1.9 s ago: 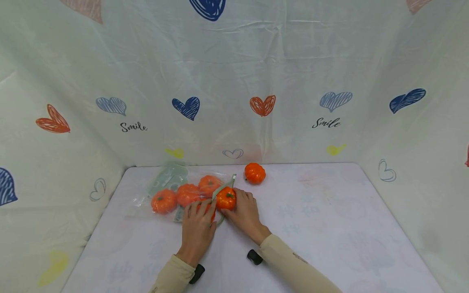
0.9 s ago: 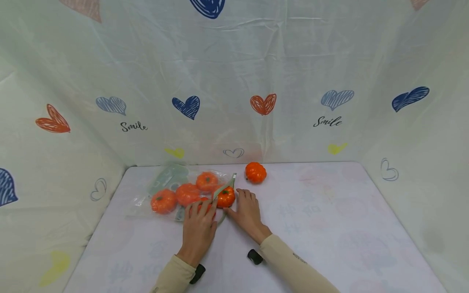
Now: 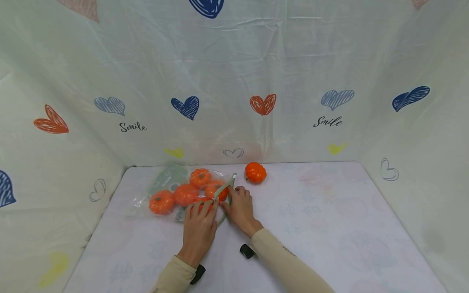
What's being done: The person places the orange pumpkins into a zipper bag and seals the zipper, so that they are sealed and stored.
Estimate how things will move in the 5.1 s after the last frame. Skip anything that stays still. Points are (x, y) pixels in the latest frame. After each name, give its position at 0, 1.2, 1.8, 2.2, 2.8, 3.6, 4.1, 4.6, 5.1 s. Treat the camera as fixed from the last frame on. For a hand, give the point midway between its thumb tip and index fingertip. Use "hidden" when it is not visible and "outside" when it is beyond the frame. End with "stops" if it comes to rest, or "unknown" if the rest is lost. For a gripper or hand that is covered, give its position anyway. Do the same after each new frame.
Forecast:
small orange pumpkin: (255, 173) (255, 171) (254, 172) (252, 177) (244, 192) (229, 202) (226, 199) (226, 195) (221, 193)
right hand: (222, 197) (256, 175) (256, 174) (254, 179) (246, 196) (229, 205) (225, 201) (223, 196) (223, 197)

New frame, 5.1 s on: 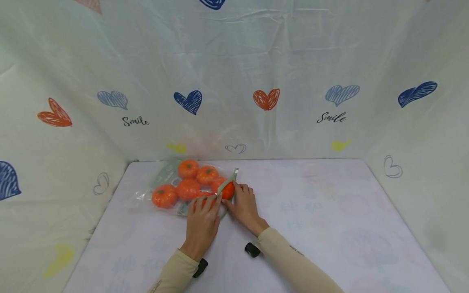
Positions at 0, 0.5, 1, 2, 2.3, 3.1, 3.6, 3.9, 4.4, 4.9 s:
small orange pumpkin: (224, 189) (223, 188) (220, 185) (217, 182) stops
left hand: (216, 207) (217, 208) (217, 208) (219, 200) (221, 182) (231, 166) (231, 173) (230, 173) (229, 175) (230, 176)
right hand: (225, 193) (227, 194) (225, 192) (235, 188) (239, 185) (240, 180) (241, 179) (239, 179) (234, 178) (232, 179)

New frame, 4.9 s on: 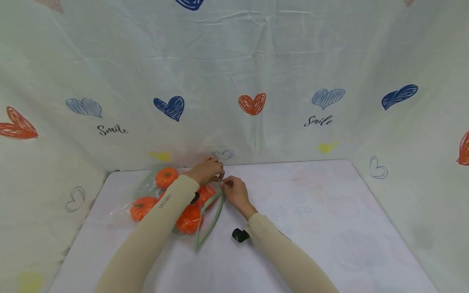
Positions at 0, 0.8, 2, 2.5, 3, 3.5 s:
left hand: (217, 183) (215, 173) (207, 171) (203, 168) (199, 163) (196, 161)
right hand: (219, 186) (218, 188) (214, 208) (214, 219) (215, 236) (218, 245)

